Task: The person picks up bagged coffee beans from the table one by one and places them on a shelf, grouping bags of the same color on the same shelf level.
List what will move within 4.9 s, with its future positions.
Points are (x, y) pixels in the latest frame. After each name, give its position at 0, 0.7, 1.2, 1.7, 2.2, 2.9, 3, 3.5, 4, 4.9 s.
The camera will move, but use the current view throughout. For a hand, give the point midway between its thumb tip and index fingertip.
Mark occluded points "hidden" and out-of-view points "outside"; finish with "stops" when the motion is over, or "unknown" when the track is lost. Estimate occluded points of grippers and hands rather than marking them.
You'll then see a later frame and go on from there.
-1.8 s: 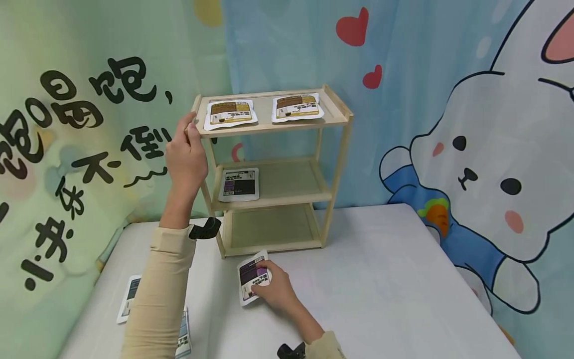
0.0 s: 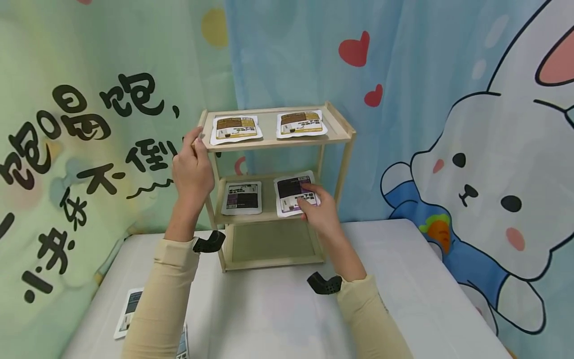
left hand: (225, 136) (225, 135) (226, 136) (225, 135) (227, 135) (226, 135) (226, 136) (226, 136) (226, 135) (211, 196)
right hand: (318, 191) (319, 182) (319, 185) (318, 186) (323, 191) (342, 167) (357, 149) (369, 105) (359, 124) (360, 125)

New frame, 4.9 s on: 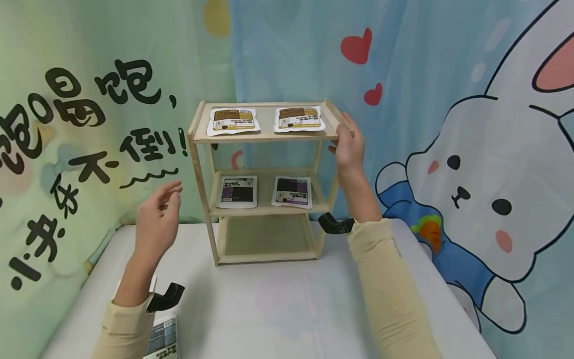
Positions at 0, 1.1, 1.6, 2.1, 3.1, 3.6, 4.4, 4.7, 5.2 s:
blue-label coffee bag: (162, 340) (162, 340) (164, 337) (175, 327) (238, 274) (247, 257) (253, 243) (247, 234) (247, 233)
left hand: (206, 188) (172, 319) (189, 332) (205, 318) (262, 262) (270, 246) (275, 234) (270, 226) (270, 225)

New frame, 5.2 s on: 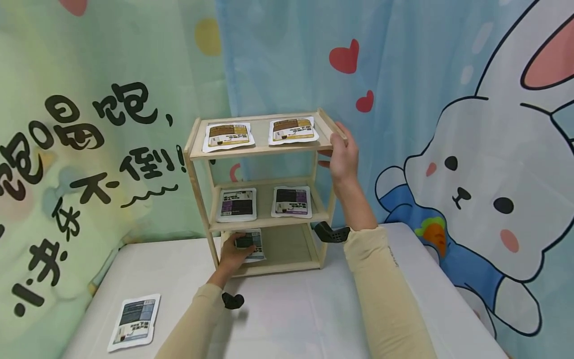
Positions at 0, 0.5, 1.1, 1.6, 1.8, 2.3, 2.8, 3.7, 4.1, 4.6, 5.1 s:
blue-label coffee bag: (135, 321) (135, 321) (135, 321) (135, 321) (135, 321) (135, 321) (135, 321) (136, 319) (143, 319) (170, 311) (215, 300)
left hand: (271, 236) (273, 239) (270, 240) (276, 248) (271, 256) (238, 277) (188, 293) (166, 302) (175, 303) (200, 296) (240, 286)

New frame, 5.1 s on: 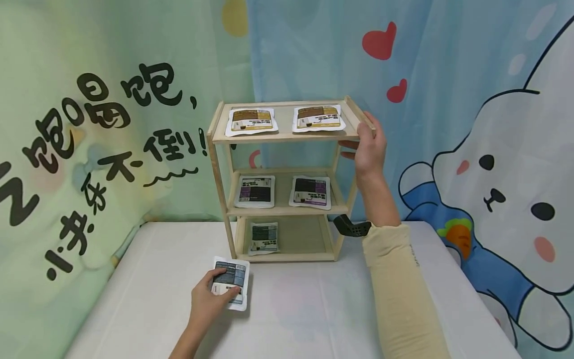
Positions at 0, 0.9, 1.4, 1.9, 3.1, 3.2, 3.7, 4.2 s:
blue-label coffee bag: (230, 283) (285, 262) (298, 248) (306, 238) (312, 237) stops
left hand: (254, 271) (307, 253) (318, 238) (325, 228) (331, 232) (332, 233) (324, 233) (318, 236)

